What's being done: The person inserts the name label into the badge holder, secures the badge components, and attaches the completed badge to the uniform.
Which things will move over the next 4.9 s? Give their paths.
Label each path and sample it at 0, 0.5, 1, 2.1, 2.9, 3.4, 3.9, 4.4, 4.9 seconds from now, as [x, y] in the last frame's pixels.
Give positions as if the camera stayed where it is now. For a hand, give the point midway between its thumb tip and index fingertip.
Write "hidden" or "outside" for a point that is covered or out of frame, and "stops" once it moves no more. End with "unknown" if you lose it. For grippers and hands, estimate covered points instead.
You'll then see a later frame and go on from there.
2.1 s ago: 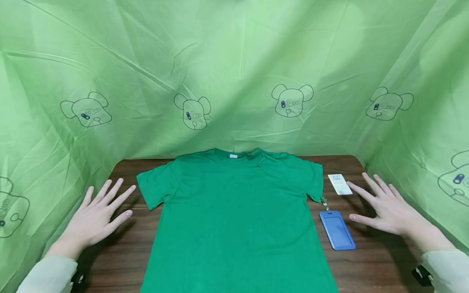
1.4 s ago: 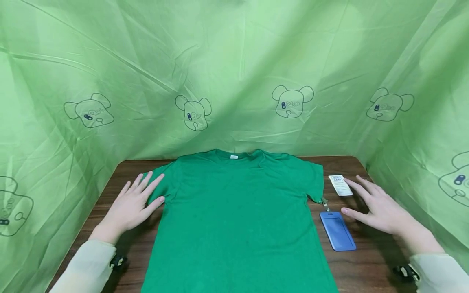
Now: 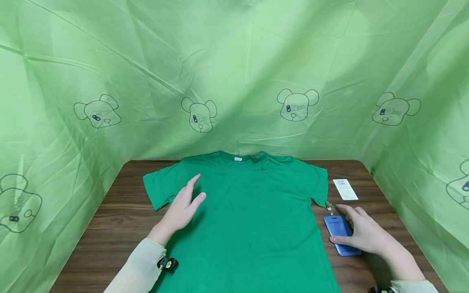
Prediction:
blue badge holder: [341, 234] [342, 232] [346, 224] [290, 191] [262, 187] [255, 191] [253, 192] stops
metal badge clip with clear strap: [329, 207] [328, 205] [326, 201] hidden hidden hidden hidden [256, 173] [256, 168]
left hand: [200, 184] [213, 184] [220, 183] [230, 170] [241, 171] [248, 176] [248, 181] stops
right hand: [335, 225] [336, 223] [339, 212] [292, 180] [267, 179] [258, 183] [255, 185] [254, 184] [257, 176]

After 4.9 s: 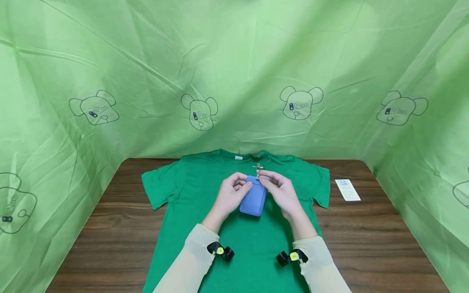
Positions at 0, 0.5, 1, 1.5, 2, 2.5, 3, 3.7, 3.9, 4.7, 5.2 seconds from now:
blue badge holder: [254, 196] [255, 198] [257, 201] [258, 198] [256, 193] [257, 189] [255, 190] [253, 189] [253, 189] [254, 183] [255, 182]
metal badge clip with clear strap: [258, 168] [261, 168] [268, 171] [269, 170] [269, 168] [264, 169] [260, 172] [259, 172] [258, 172] [263, 173] [262, 174]
right hand: [259, 176] [261, 173] [265, 172] [267, 170] [269, 167] [265, 168] [260, 171] stops

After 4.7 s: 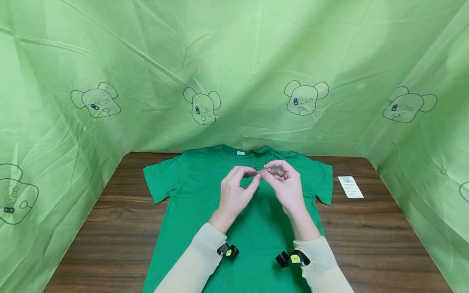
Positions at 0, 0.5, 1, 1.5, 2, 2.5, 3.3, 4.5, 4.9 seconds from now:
left hand: [257, 176] [257, 174] [255, 173] [255, 173] [253, 172] [253, 173] [252, 172] [247, 169] [248, 168]

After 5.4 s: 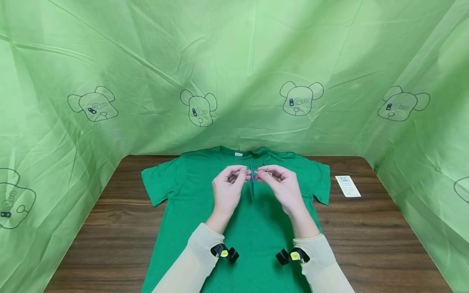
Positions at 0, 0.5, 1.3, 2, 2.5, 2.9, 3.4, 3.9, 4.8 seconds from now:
metal badge clip with clear strap: [265, 173] [267, 172] [270, 173] [270, 171] [272, 171] [275, 168] [274, 169] [281, 167] [327, 185]
left hand: [246, 169] [247, 171] [252, 174] [256, 180] [256, 179] [252, 175] stops
right hand: [258, 172] [259, 172] [262, 172] [262, 172] [264, 170] [268, 169] [266, 169] [273, 167] [323, 186]

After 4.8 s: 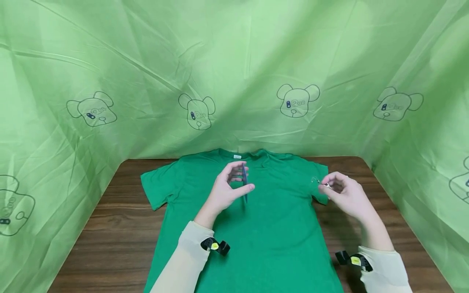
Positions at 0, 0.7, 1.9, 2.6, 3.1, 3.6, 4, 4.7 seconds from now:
metal badge clip with clear strap: [325, 185] [341, 196] [337, 212] stops
right hand: [321, 186] [342, 200] [330, 198] [303, 186] [273, 174] [255, 179] [260, 176] [266, 175]

